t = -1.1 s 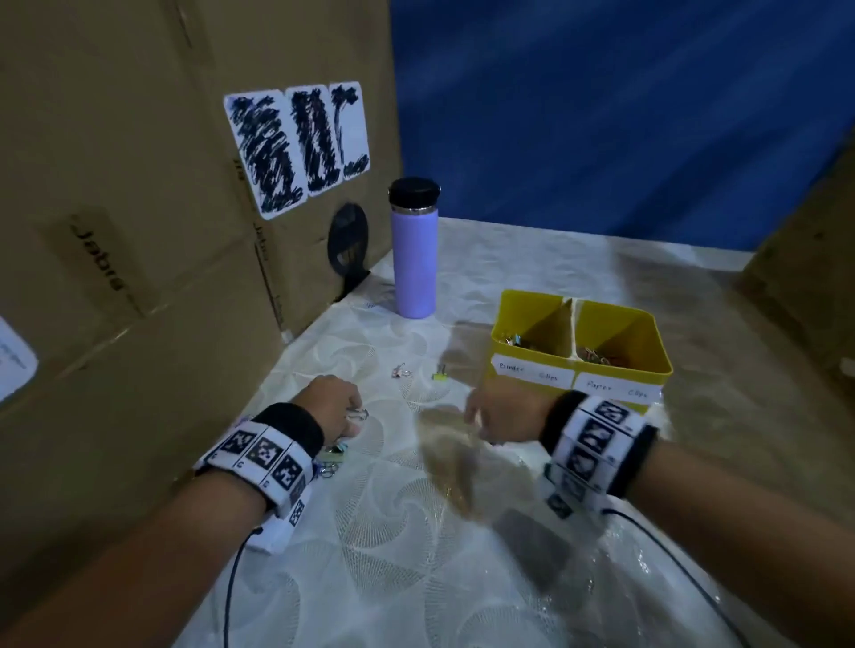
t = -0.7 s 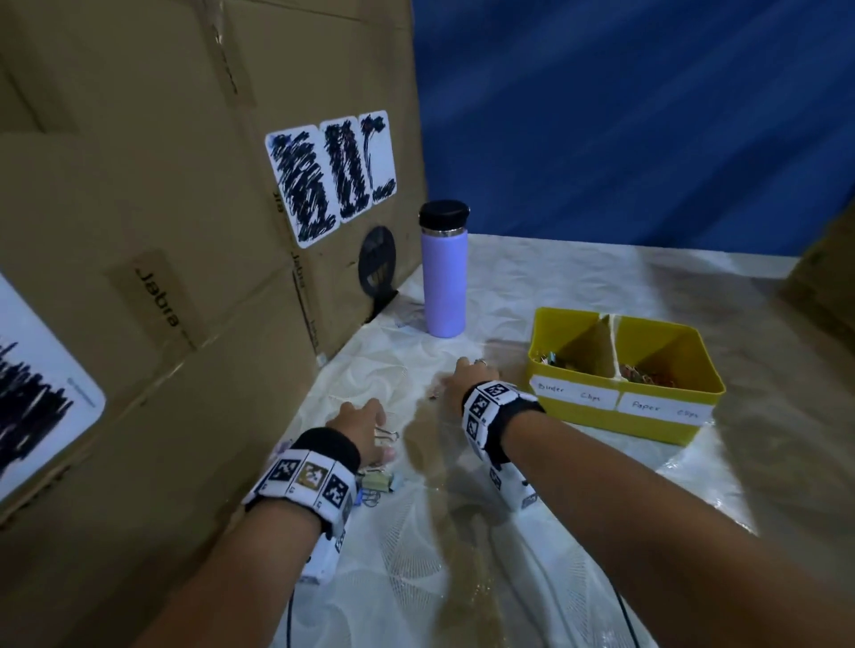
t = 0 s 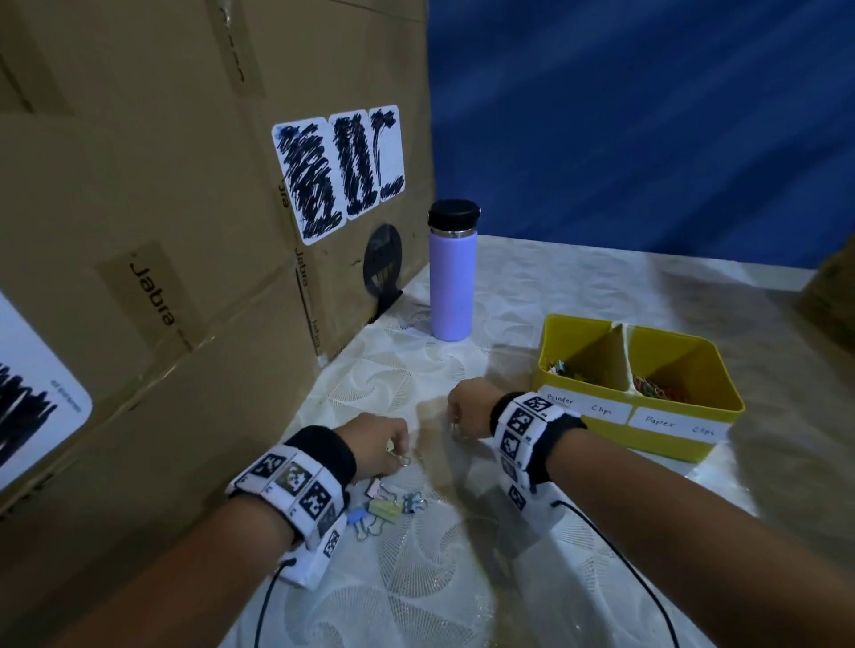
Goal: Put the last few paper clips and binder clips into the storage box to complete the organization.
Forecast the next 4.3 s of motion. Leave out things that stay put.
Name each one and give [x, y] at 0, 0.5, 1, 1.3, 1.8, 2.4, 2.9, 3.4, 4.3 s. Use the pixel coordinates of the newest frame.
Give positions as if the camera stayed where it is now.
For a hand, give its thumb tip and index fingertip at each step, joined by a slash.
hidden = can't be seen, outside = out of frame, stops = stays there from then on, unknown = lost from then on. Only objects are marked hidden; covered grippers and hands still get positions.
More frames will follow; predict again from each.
pale binder clip with silver handles: [395, 452] [516, 334] hidden hidden hidden hidden hidden hidden hidden
bunch of pastel binder clips: [387, 504] [387, 504] [387, 504] [387, 504] [370, 517] [454, 480] [573, 320] hidden hidden
yellow binder clip: hidden hidden hidden hidden hidden hidden [470, 477] [470, 477] [482, 489]
blue binder clip: [358, 517] [358, 517] [358, 517] [358, 517] [380, 546] [414, 567] [414, 567] [414, 567] hidden
left hand: [400, 460]/[404, 455] [513, 349]/[519, 339] [545, 317]/[553, 304] [357, 418]/[365, 421] [375, 532]/[380, 478] [448, 485]/[463, 469] [569, 320]/[588, 311] [393, 412]/[399, 404] [461, 596]/[440, 533]
right hand: [458, 421]/[455, 419] [584, 353]/[578, 336] [592, 329]/[562, 316] [452, 474]/[432, 452] [415, 497]/[406, 487] [521, 489]/[510, 488] [609, 315]/[594, 307] [498, 450]/[471, 436] [486, 493]/[462, 479]

